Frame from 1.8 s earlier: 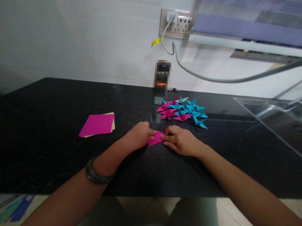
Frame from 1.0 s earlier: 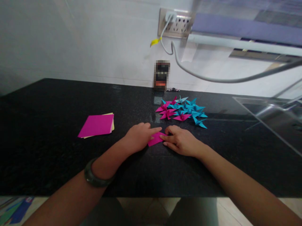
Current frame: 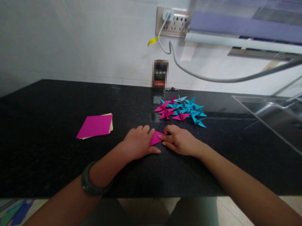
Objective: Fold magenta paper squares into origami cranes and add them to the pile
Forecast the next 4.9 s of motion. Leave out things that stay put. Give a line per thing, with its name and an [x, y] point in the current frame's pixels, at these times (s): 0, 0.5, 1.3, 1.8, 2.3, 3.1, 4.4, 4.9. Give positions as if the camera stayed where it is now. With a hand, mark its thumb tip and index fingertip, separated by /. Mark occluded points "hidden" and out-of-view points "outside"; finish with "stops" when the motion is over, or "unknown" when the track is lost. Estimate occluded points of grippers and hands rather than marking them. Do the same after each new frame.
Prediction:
folded magenta paper: [156, 138] [156, 138] [158, 136] [157, 136] [160, 136] [170, 116] [163, 136] [163, 137]
left hand: [161, 151]/[154, 132] [160, 153]/[157, 132] [160, 157]/[157, 140] [161, 156]/[156, 140] [162, 156]/[158, 139] [158, 132]/[153, 127] [158, 150]/[157, 144] [158, 151]/[157, 143]
right hand: [164, 144]/[160, 139] [164, 145]/[160, 139] [166, 148]/[160, 140] [165, 139]/[158, 132] [170, 143]/[166, 135] [178, 123]/[179, 125] [167, 133]/[166, 126] [166, 132]/[165, 132]

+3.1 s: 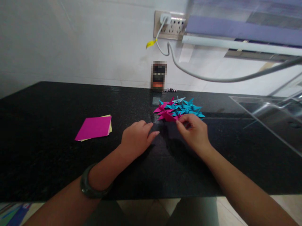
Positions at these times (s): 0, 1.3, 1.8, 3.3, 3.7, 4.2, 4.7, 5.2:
folded magenta paper: [169, 117] [162, 137] [162, 138] [159, 140] stops
left hand: [157, 133]/[152, 128] [157, 151]/[156, 146] [157, 152]/[156, 144] [155, 151]/[157, 143] [155, 151]/[158, 143] [154, 151]/[158, 142] [154, 150]/[158, 142] [159, 148]/[161, 134]
right hand: [177, 124]/[178, 125] [165, 134]/[165, 127] [165, 133]/[164, 133] [168, 143]/[163, 144] [167, 140]/[161, 139] [166, 142]/[163, 143] [169, 145]/[162, 143] [169, 145]/[163, 144]

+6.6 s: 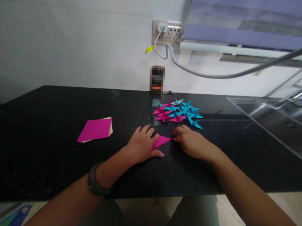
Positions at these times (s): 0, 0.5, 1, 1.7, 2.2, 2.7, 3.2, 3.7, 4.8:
folded magenta paper: [160, 141] [160, 141] [160, 146] [163, 134] [162, 134] [162, 135] [164, 133] [165, 136] [162, 133]
left hand: [164, 155]/[159, 136] [164, 156]/[158, 136] [159, 141]/[156, 139] [160, 132]/[160, 134] [161, 132]/[159, 136] [160, 132]/[160, 135] [159, 132]/[162, 135] [163, 132]/[166, 139] [161, 133]/[159, 134]
right hand: [178, 140]/[172, 143] [173, 139]/[166, 139] [164, 140]/[165, 139] [167, 132]/[165, 134] [167, 134]/[164, 134] [167, 135]/[163, 135] [165, 135]/[165, 134] [167, 137]/[164, 137] [163, 132]/[165, 134]

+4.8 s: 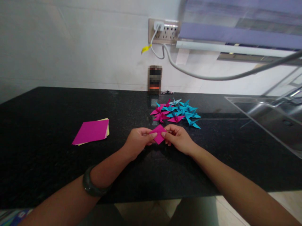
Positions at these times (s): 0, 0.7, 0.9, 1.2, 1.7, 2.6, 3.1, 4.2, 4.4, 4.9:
folded magenta paper: [159, 134] [161, 139] [160, 140] [161, 140] [160, 141] [160, 132] [156, 134] [158, 135] [158, 136] [161, 136]
left hand: [159, 134]/[157, 135] [162, 142]/[159, 144] [162, 140]/[156, 146] [160, 137]/[156, 146] [161, 139]/[160, 143] [161, 140]/[157, 146] [158, 134]/[157, 138] [158, 133]/[155, 135] [158, 134]/[155, 135] [157, 133]/[159, 134]
right hand: [161, 133]/[163, 135] [162, 134]/[165, 137] [162, 135]/[164, 139] [161, 135]/[164, 139] [160, 135]/[163, 138] [158, 138]/[160, 140] [160, 136]/[167, 140] [161, 133]/[166, 130] [162, 133]/[166, 130] [164, 133]/[161, 130]

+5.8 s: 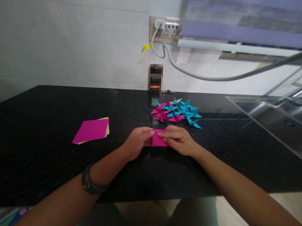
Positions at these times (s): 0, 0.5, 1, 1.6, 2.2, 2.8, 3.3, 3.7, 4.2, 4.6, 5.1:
right hand: [165, 139]/[156, 136] [164, 137]/[156, 131] [165, 135]/[157, 130] [164, 139]/[157, 135] [164, 141]/[156, 137] [163, 140]/[156, 135] [163, 140]/[155, 135] [163, 139]/[156, 135] [163, 141]/[156, 140] [162, 141]/[156, 141] [162, 143]/[154, 142]

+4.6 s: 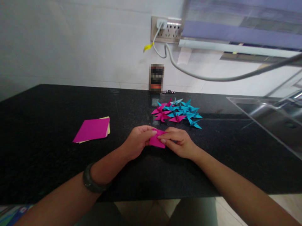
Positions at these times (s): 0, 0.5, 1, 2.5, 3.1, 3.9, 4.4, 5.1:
folded magenta paper: [157, 139] [155, 139] [157, 138] [156, 131] [157, 132] [158, 133] stops
left hand: [158, 133]/[158, 133] [157, 129]/[156, 134] [158, 132]/[156, 133] [156, 129]/[158, 133] [157, 130]/[160, 133] [162, 137]/[162, 135] [161, 136]/[161, 137] [161, 135]/[159, 135]
right hand: [163, 141]/[157, 141] [163, 143]/[155, 142] [164, 132]/[166, 135] [164, 136]/[165, 124] [164, 137]/[161, 137] [163, 134]/[163, 138] [161, 134]/[163, 127] [158, 138]/[158, 140]

